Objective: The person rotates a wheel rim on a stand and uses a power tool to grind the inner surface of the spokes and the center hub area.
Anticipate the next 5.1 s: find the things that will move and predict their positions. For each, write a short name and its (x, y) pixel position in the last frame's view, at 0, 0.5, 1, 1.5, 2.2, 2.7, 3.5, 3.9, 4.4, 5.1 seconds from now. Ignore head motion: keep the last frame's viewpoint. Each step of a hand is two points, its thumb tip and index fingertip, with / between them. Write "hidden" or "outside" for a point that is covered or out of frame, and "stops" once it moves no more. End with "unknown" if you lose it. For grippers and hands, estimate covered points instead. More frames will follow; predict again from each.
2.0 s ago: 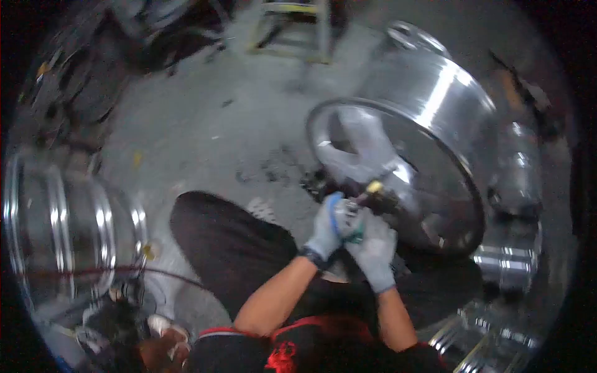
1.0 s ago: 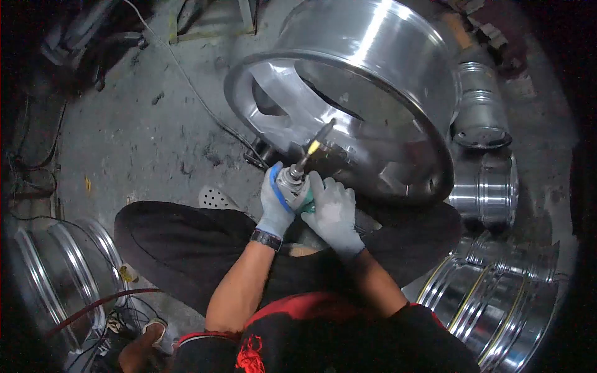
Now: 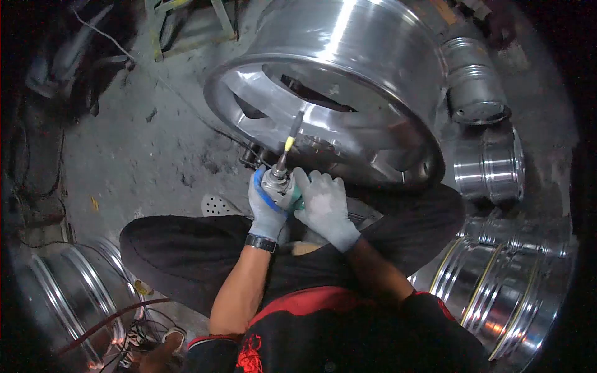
green and grey angle grinder with a long sanding bit: (280, 189) (271, 195) (274, 203) (290, 209) (278, 202) (277, 205) (290, 202) (289, 202) (278, 197) (287, 200)
left hand: (261, 169)/(276, 168) (254, 174)/(263, 168) (263, 188)/(259, 177) (291, 209)/(269, 182) (276, 198)/(274, 190) (283, 200)/(271, 190) (299, 200)/(279, 188) (297, 200)/(279, 189) (289, 192)/(273, 186) (295, 195)/(278, 188)
right hand: (299, 207)/(302, 174) (291, 216)/(293, 179) (287, 225)/(293, 183) (298, 231)/(303, 187) (291, 227)/(290, 181) (287, 228)/(282, 187) (297, 231)/(298, 190) (293, 233)/(292, 186) (290, 226)/(286, 182) (296, 235)/(292, 184)

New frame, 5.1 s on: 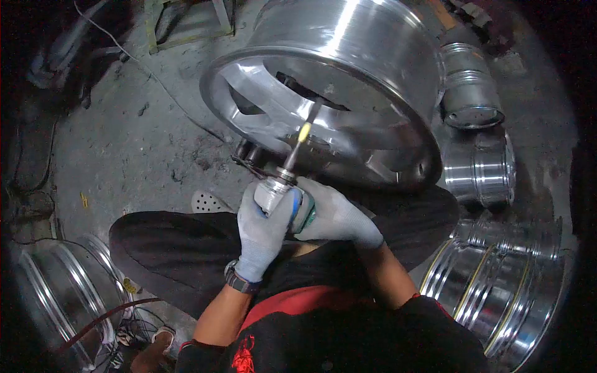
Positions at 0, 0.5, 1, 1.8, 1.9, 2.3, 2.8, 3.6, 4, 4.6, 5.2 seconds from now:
green and grey angle grinder with a long sanding bit: (283, 198) (281, 199) (275, 195) (285, 197) (278, 196) (271, 194) (280, 201) (258, 193) (256, 192) (264, 192) (258, 191)
left hand: (292, 193)/(274, 186) (290, 191)/(273, 188) (284, 187)/(269, 186) (293, 195)/(275, 186) (286, 193)/(269, 185) (280, 191)/(261, 183) (285, 199)/(272, 189) (261, 180)/(249, 176) (263, 182)/(253, 177) (268, 181)/(252, 174) (268, 180)/(249, 174)
right hand: (291, 234)/(288, 182) (291, 226)/(293, 188) (288, 227)/(285, 183) (294, 224)/(292, 186) (286, 227)/(288, 187) (280, 224)/(278, 185) (287, 235)/(291, 186) (277, 219)/(275, 177) (278, 221)/(274, 178) (287, 227)/(278, 180) (282, 229)/(274, 186)

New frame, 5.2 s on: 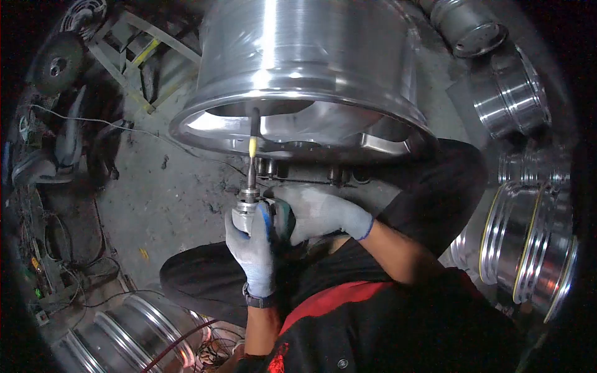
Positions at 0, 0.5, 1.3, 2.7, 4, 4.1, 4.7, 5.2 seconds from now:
green and grey angle grinder with a long sanding bit: (259, 214) (258, 215) (244, 219) (208, 226) (235, 245) (231, 242) (221, 229) (223, 228)
left hand: (259, 204)/(247, 201) (257, 204)/(248, 204) (240, 210)/(237, 211) (194, 214)/(200, 211) (176, 208)/(194, 194) (181, 218)/(196, 202) (201, 224)/(210, 211) (229, 221)/(202, 206)
right hand: (292, 240)/(277, 201) (287, 235)/(270, 199) (264, 237)/(262, 208) (234, 241)/(231, 206) (271, 262)/(253, 215) (265, 262)/(247, 214) (245, 257)/(238, 217) (248, 261)/(237, 224)

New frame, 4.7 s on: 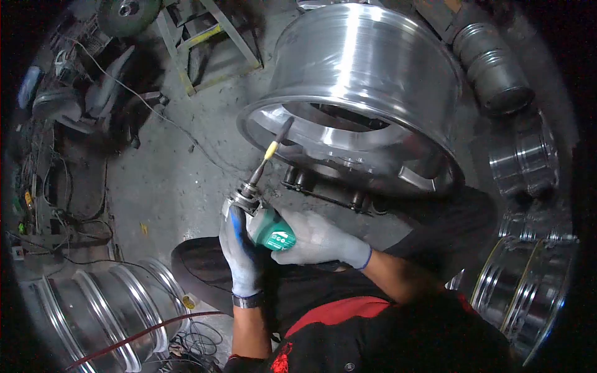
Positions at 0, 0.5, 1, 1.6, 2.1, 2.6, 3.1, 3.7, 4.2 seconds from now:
green and grey angle grinder with a long sanding bit: (257, 219) (261, 218) (233, 210) (215, 202) (211, 203) (256, 206) (281, 217) (301, 253) (299, 256)
left hand: (241, 209)/(249, 200) (268, 213)/(247, 192) (205, 198)/(218, 188) (185, 184)/(204, 174) (177, 181)/(197, 169) (226, 191)/(229, 184) (245, 204)/(244, 204) (178, 261)/(158, 261) (197, 247)/(177, 246)
right hand: (275, 251)/(275, 213) (278, 256)/(273, 218) (249, 247)/(252, 206) (226, 236)/(236, 208) (218, 240)/(232, 208) (258, 238)/(257, 210) (287, 247)/(287, 214) (327, 283)/(311, 254) (323, 279)/(313, 255)

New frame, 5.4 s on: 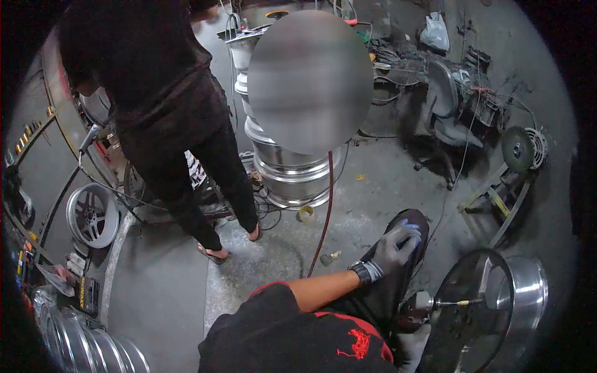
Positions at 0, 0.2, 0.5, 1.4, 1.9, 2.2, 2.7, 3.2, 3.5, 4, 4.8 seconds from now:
green and grey angle grinder with a long sanding bit: (419, 306) (421, 306) (424, 308) (401, 284) (454, 287) (464, 299) (464, 299) (436, 311) (436, 278) (449, 255) (452, 242)
left hand: (412, 236)/(416, 233) (416, 247)/(417, 242) (417, 264)/(420, 258) (383, 313)/(394, 308) (419, 313)/(428, 284) (417, 327)/(428, 303) (422, 327)/(430, 305) (413, 301)/(430, 285) (443, 301)/(449, 265) (454, 231)/(453, 250) (460, 220)/(463, 233)
right hand: (395, 320)/(410, 305) (399, 320)/(420, 304) (412, 316)/(415, 300) (407, 293)/(418, 271) (439, 281)/(459, 280) (452, 296)/(459, 286) (462, 297)/(465, 292) (416, 305)/(427, 299) (415, 300)/(441, 298) (423, 286)/(454, 273) (427, 269)/(453, 262)

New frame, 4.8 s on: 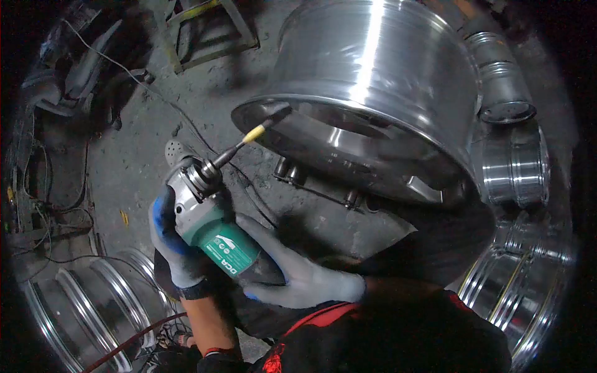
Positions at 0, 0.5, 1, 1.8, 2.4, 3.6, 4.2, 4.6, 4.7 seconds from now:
green and grey angle grinder with a long sanding bit: (201, 216) (202, 219) (203, 220) (203, 212) (210, 211) (211, 209) (204, 205) (210, 208) (209, 207)
left hand: (158, 188)/(187, 159) (158, 193)/(185, 169) (157, 200)/(180, 175) (156, 188)/(180, 162) (161, 188)/(183, 162) (167, 181)/(199, 157) (161, 181)/(192, 158) stops
right hand: (250, 291)/(243, 216) (249, 284)/(243, 213) (248, 284)/(239, 217) (247, 275)/(242, 205) (254, 272)/(250, 203) (260, 274)/(254, 204) (250, 268)/(249, 202) (249, 275)/(251, 204) (248, 273)/(251, 202)

